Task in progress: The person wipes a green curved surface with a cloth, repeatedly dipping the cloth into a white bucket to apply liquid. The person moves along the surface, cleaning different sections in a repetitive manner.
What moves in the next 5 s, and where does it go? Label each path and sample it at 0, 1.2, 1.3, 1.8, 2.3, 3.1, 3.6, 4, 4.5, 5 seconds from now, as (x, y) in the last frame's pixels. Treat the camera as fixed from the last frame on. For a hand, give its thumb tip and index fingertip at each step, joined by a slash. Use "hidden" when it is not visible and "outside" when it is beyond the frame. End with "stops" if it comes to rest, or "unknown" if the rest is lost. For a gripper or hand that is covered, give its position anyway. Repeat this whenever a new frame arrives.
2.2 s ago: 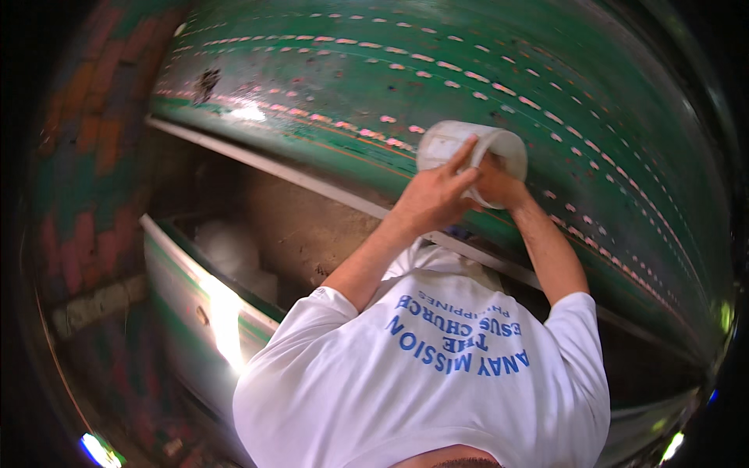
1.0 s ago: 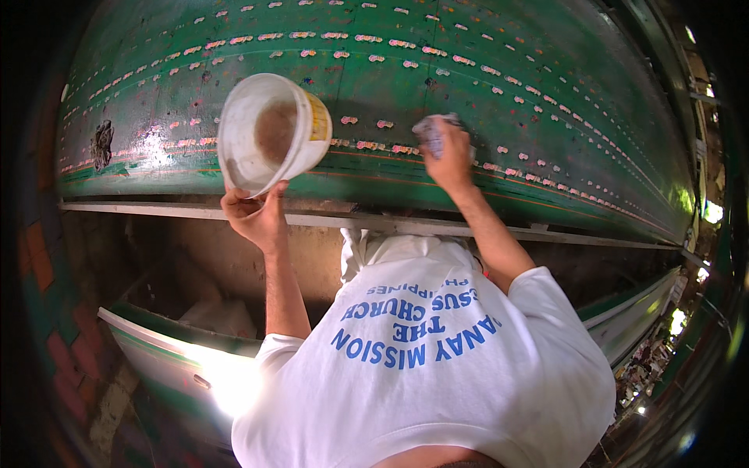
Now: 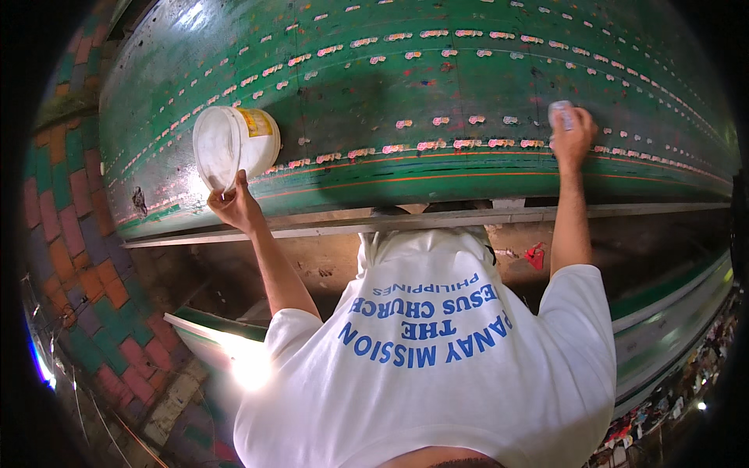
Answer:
white plastic bucket with yellow label: (236, 146) (250, 186) (243, 178) (242, 168) (241, 174) (209, 184) (219, 157) (225, 149) stops
crumpled pale wiping cloth: (563, 115) (446, 111) (518, 119) (473, 94) (282, 76) (293, 130) (345, 28) (533, 40) (252, 52) outside
left hand: (239, 172)/(223, 188) (254, 213)/(241, 231) (251, 204)/(238, 222) (256, 201)/(234, 213) (254, 205)/(229, 216) (219, 217)/(205, 232) (227, 188)/(207, 200) stops
right hand: (552, 112)/(560, 105) (445, 121)/(437, 111) (513, 122)/(514, 109) (464, 95)/(470, 84) (268, 83)/(266, 79) (288, 149)/(277, 145) (345, 33)/(343, 25) (522, 28)/(533, 25) (234, 66)/(231, 61) outside

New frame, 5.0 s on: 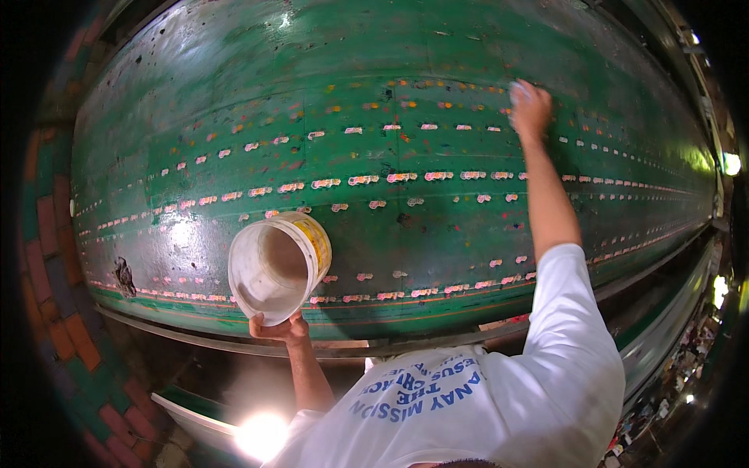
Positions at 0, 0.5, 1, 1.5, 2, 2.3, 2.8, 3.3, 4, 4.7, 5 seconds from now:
white plastic bucket with yellow label: (280, 264) (287, 268) (302, 321) (317, 310) (464, 276) (498, 276) (500, 277) (504, 266) (488, 270) (515, 270) (537, 299)
crumpled pale wiping cloth: (520, 91) (504, 84) (266, 178) (370, 227) (577, 245) (632, 221) (602, 236) (614, 226) (552, 234) (640, 212) (591, 174)
left hand: (297, 311)/(256, 313) (317, 312)/(277, 320) (336, 355)/(299, 369) (337, 357)/(304, 366) (468, 326)/(433, 335) (499, 318)/(478, 326) (505, 316)/(481, 324) (502, 307)/(483, 309) (487, 315)/(462, 318) (515, 307)/(503, 320) (537, 333)/(534, 350)
right hand: (516, 90)/(518, 83) (496, 82)/(508, 76) (255, 201)/(247, 191) (346, 254)/(338, 248) (572, 254)/(577, 244) (628, 220)/(632, 214) (597, 238)/(604, 232) (611, 225)/(615, 220) (546, 238)/(550, 230) (638, 206)/(641, 205) (588, 175)/(590, 169)

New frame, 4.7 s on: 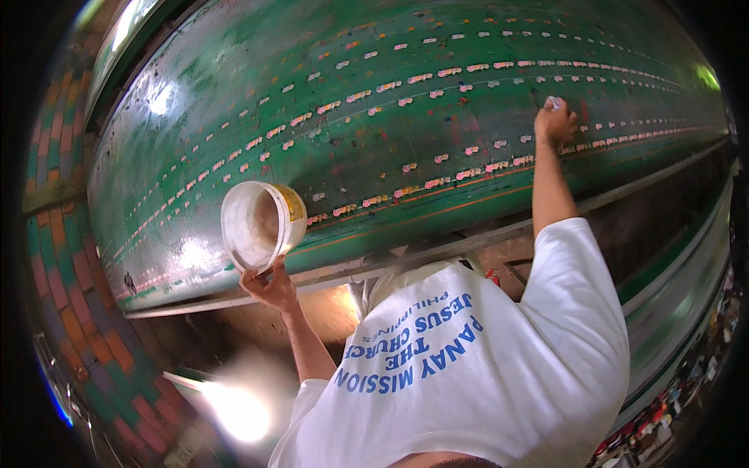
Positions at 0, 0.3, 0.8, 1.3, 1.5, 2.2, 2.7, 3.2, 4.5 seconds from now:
white plastic bucket with yellow label: (263, 225) (287, 248) (304, 252) (302, 218) (307, 217) (308, 210) (315, 194) (388, 154) (385, 156)
crumpled pale wiping cloth: (554, 106) (383, 89) (307, 126) (559, 85) (555, 94) (307, 105) (523, 53) (504, 111) (392, 175)
left hand: (278, 257)/(252, 267) (307, 284)/(278, 298) (327, 283)/(299, 300) (322, 252)/(291, 261) (328, 250)/(295, 261) (327, 245)/(291, 253) (339, 229)/(308, 238) (407, 192)/(381, 189) (415, 197)/(395, 192)
right hand: (545, 100)/(553, 97) (378, 92)/(378, 85) (304, 131)/(299, 129) (552, 77)/(558, 75) (547, 90)/(555, 86) (294, 108)/(292, 103) (516, 51)/(520, 45) (505, 113)/(498, 96) (400, 184)/(384, 176)

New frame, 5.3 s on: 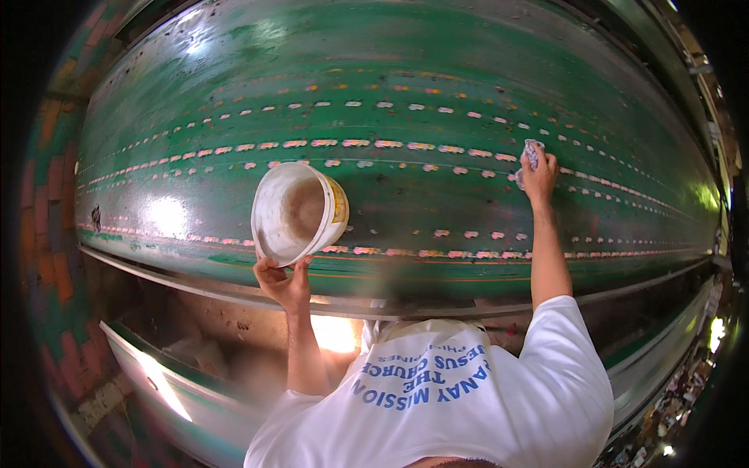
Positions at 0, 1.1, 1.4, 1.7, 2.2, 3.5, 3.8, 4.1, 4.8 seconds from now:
white plastic bucket with yellow label: (300, 212) (276, 211) (280, 220) (294, 246) (295, 249) (484, 244) (482, 240) (467, 232) (422, 264)
crumpled pale wiping cloth: (531, 157) (568, 140) (451, 60) (337, 52) (301, 100) (607, 142) (547, 109) (525, 163) (575, 168)
left hand: (306, 256)/(272, 260) (289, 250)/(253, 258) (301, 259)/(261, 266) (316, 285)/(276, 294) (313, 291)/(276, 302) (490, 289)/(472, 292) (491, 280)/(469, 282) (472, 277)/(456, 279) (427, 299)/(403, 309)
right hand: (519, 156)/(530, 143) (564, 133)/(572, 135) (443, 63)/(450, 51) (316, 72)/(317, 63) (319, 121)/(319, 113) (610, 136)/(614, 140) (543, 111)/(545, 108) (521, 175)/(521, 168) (568, 169)/(572, 166)

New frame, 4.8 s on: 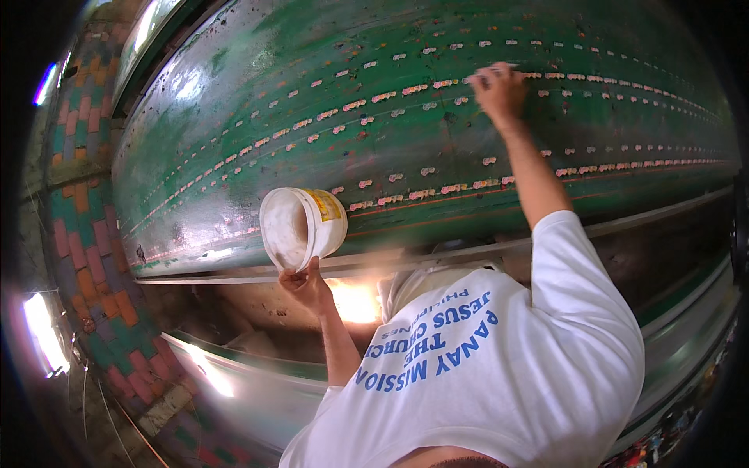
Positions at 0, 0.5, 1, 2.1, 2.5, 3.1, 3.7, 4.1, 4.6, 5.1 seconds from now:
white plastic bucket with yellow label: (302, 227) (299, 214) (301, 208) (383, 200) (430, 200) (420, 178) (429, 188) (433, 168) (443, 175) (473, 182)
crumpled pale wiping cloth: (487, 76) (459, 140) (471, 171) (597, 141) (579, 142) (589, 154) (525, 107) (482, 151) (498, 144) hidden
left hand: (313, 257)/(292, 267) (308, 245)/(286, 253) (316, 243)/(291, 249) (389, 237)/(364, 244) (441, 240)/(416, 247) (424, 215)/(395, 218) (433, 228)/(408, 221) (436, 209)/(406, 193) (464, 210)/(448, 188) (480, 230)/(471, 227)
right hand: (475, 80)/(483, 75) (457, 156)/(450, 148) (466, 175)/(468, 164) (592, 139)/(597, 133) (571, 146)/(573, 139) (584, 162)/(585, 153) (514, 119)/(516, 109) (477, 170)/(471, 163) (499, 153)/(488, 143) (466, 190)/(454, 182)

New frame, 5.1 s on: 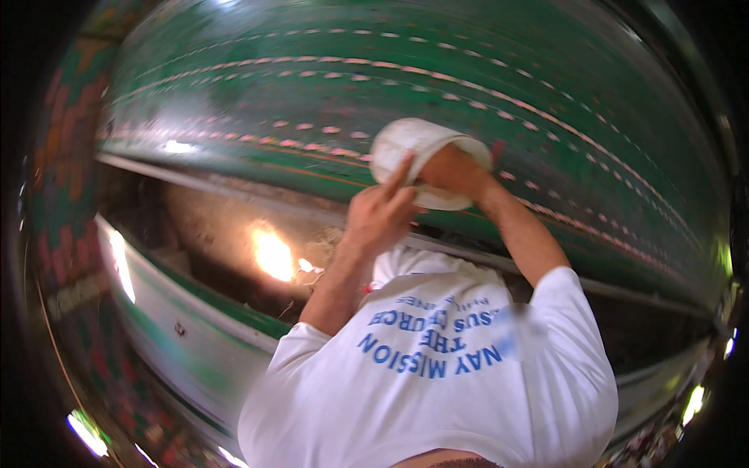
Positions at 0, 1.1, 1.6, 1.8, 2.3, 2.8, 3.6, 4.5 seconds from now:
white plastic bucket with yellow label: (427, 161) (485, 168) (456, 169) (446, 166) (394, 167) (398, 151) (405, 132) (413, 98)
crumpled pale wiping cloth: hidden (611, 232) (607, 227) (578, 216) (483, 158) (598, 214) (471, 99) (476, 48)
left hand: (416, 209)/(407, 200) (471, 205)/(457, 191) (445, 207)/(422, 204) (433, 202)/(412, 204) (395, 200)/(374, 211) (393, 193)/(368, 191) (402, 170)/(375, 158) (421, 135)/(385, 121)
right hand: (420, 175)/(412, 164) (613, 232)/(614, 225) (604, 221)/(609, 222) (569, 214)/(575, 213) (462, 169)/(469, 164) (601, 208)/(605, 208) (462, 107)/(462, 100) (468, 59)/(467, 52)

